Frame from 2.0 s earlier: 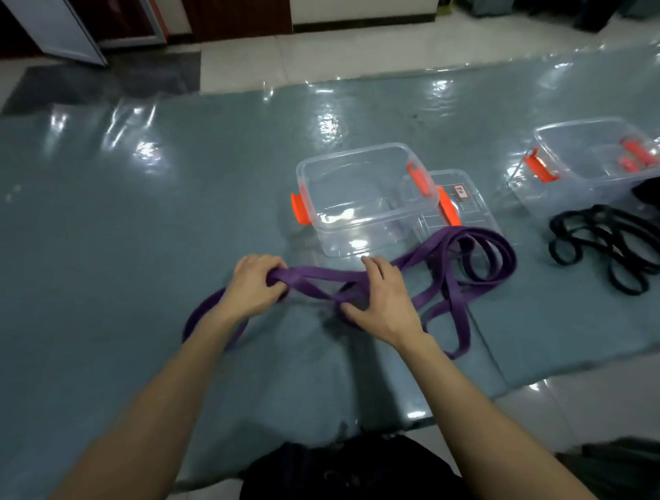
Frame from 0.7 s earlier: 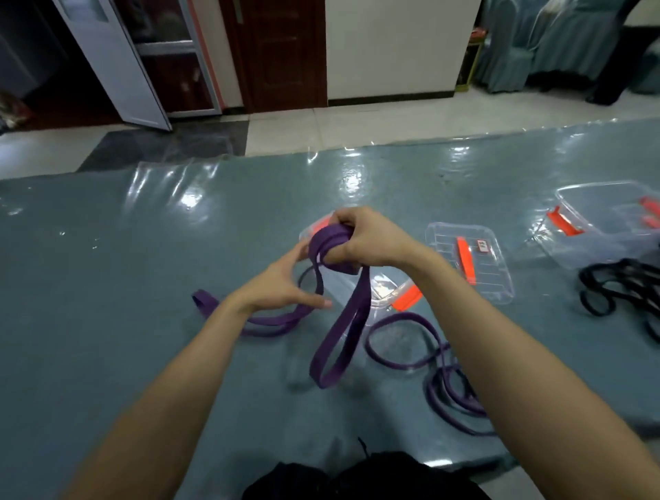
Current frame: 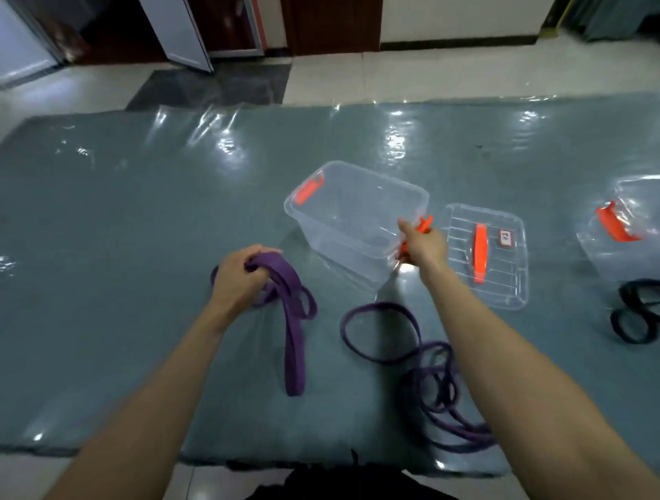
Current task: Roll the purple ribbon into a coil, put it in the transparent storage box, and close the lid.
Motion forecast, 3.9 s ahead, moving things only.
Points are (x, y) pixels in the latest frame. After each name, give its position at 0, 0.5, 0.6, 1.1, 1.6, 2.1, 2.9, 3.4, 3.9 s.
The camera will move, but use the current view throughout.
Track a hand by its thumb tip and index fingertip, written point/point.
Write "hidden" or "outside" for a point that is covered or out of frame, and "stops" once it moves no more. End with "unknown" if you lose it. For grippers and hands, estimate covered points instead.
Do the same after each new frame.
wide purple ribbon: (287, 289) (324, 299) (329, 300) (332, 289) (249, 208) (304, 317) (271, 315) (286, 315) (275, 314)
narrow purple ribbon: (428, 379) (444, 397) (443, 397) (473, 389) stops
transparent storage box with orange latches: (357, 219) (365, 204) stops
left hand: (269, 268)/(278, 266) (330, 266)/(311, 262) (341, 264)/(320, 249) (340, 234)/(339, 217) (199, 136)/(189, 114) (181, 267)/(183, 255) (160, 348)/(157, 332) (283, 348)/(286, 319) (261, 316)/(260, 315)
right hand: (397, 224)/(402, 238) (395, 387)/(416, 314) (406, 389)/(409, 319) (363, 310)/(380, 250) (310, 200)/(311, 200) (333, 199)/(312, 182) (360, 352)/(359, 331) (372, 367)/(372, 340) (355, 359)/(341, 330)

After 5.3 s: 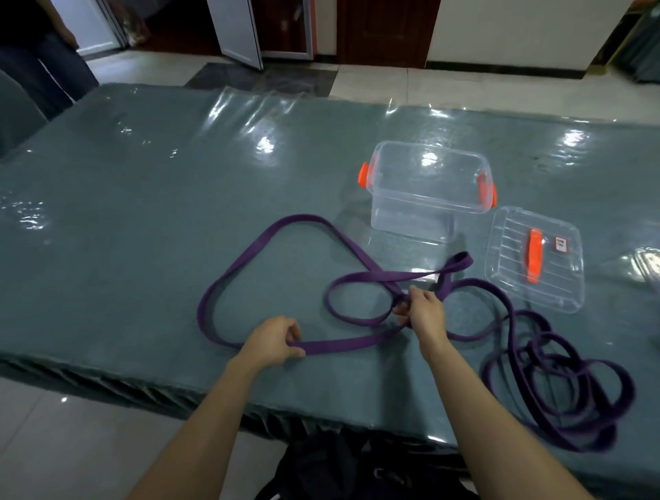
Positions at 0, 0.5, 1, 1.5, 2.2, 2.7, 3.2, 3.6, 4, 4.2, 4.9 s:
wide purple ribbon: (340, 283) (350, 277) (466, 131) outside outside outside outside outside outside outside outside
left hand: (305, 354)/(296, 338) (322, 320)/(318, 309) (461, 182)/(456, 114) outside unknown
right hand: (410, 292)/(405, 296) (403, 276)/(406, 269) (564, 23)/outside outside unknown

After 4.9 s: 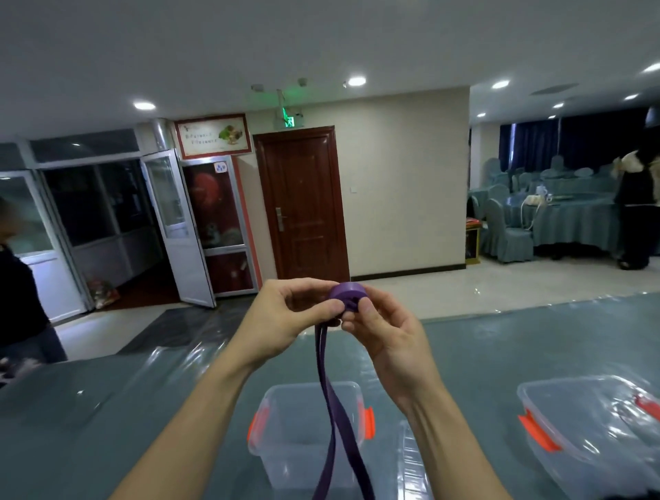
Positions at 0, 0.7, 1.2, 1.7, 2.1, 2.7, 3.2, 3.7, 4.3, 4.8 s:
wide purple ribbon: (348, 297) (354, 390) (338, 444) (336, 409) (327, 441) (329, 445) (343, 409) (330, 433) (341, 424) (337, 417)
left hand: (340, 306)/(343, 285) (351, 405)/(349, 374) (343, 458)/(337, 412) (341, 432)/(336, 404) (333, 460)/(329, 442) (328, 467)/(323, 420) (333, 434)/(331, 406) (323, 448)/(321, 421) (327, 448)/(328, 412) (322, 434)/(321, 401)
right hand: (359, 306)/(352, 293) (364, 393)/(363, 381) (345, 445)/(345, 432) (354, 413)/(348, 403) (329, 461)/(335, 444) (332, 461)/(335, 423) (355, 415)/(350, 403) (339, 442)/(341, 412) (349, 432)/(354, 419) (350, 424)/(348, 415)

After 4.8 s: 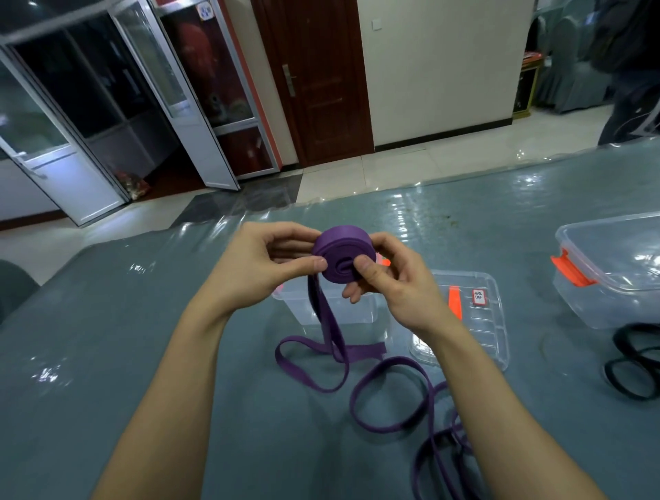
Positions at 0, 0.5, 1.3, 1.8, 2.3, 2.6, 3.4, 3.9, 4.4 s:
wide purple ribbon: (343, 255) (326, 295) (318, 291) (324, 281) (299, 299) (169, 202) (42, 184) (125, 276) (171, 285)
left hand: (325, 270)/(323, 239) (320, 304)/(325, 268) (315, 299)/(321, 274) (317, 300)/(320, 265) (295, 318)/(296, 292) (167, 221)/(149, 166) (22, 202)/(33, 176) (112, 287)/(121, 263) (165, 315)/(171, 287)
right hand: (359, 261)/(357, 254) (327, 303)/(332, 291) (327, 300)/(331, 280) (337, 287)/(338, 271) (305, 305)/(305, 285) (180, 190)/(194, 182) (35, 187)/(59, 167) (100, 274)/(130, 260) (161, 289)/(175, 275)

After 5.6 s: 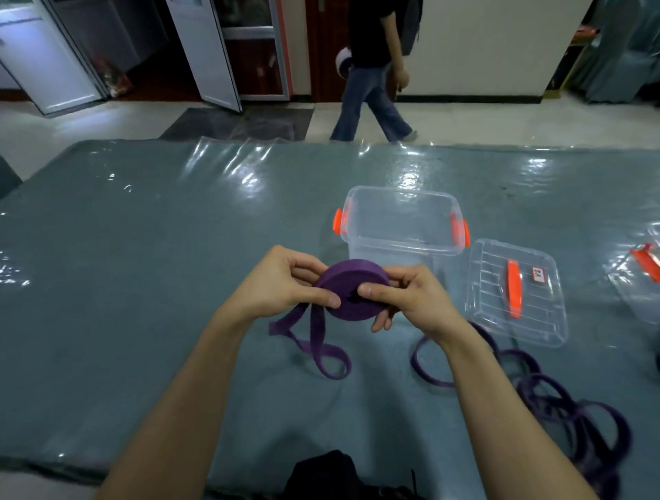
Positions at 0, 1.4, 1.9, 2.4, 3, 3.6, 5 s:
wide purple ribbon: (352, 290) (328, 291) (331, 286) (345, 285) (364, 281) (358, 297) (364, 324)
left hand: (338, 306)/(336, 282) (320, 298)/(324, 279) (317, 302)/(316, 275) (290, 309)/(308, 275) (238, 326)/(255, 303) (224, 309)/(211, 318) (352, 326)/(352, 305)
right hand: (359, 286)/(354, 279) (322, 312)/(329, 287) (333, 295)/(337, 279) (337, 294)/(347, 288) (355, 289)/(366, 284) (349, 307)/(360, 300) (358, 343)/(370, 325)

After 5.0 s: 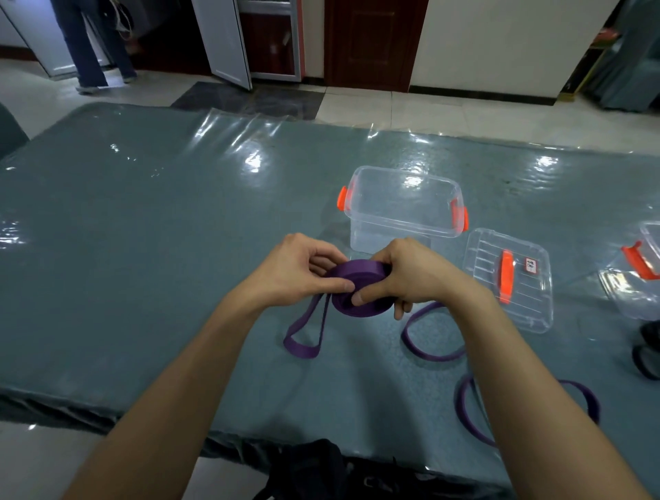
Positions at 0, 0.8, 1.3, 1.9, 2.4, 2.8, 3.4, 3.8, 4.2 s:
wide purple ribbon: (361, 288) (418, 293) (448, 289) (516, 227) (514, 245) (542, 222) (514, 233) (514, 231) (455, 210)
left hand: (350, 289)/(350, 269) (398, 309)/(401, 285) (427, 292)/(432, 275) (493, 240)/(487, 217) (511, 246)/(505, 225) (545, 198)/(516, 188) (491, 209)/(490, 199) (488, 219)/(489, 197) (440, 218)/(426, 195)
right hand: (354, 303)/(366, 290) (424, 299)/(425, 284) (459, 310)/(451, 277) (530, 238)/(530, 226) (522, 248)/(516, 239) (558, 226)/(538, 225) (549, 229)/(503, 244) (539, 234)/(510, 236) (468, 212)/(455, 219)

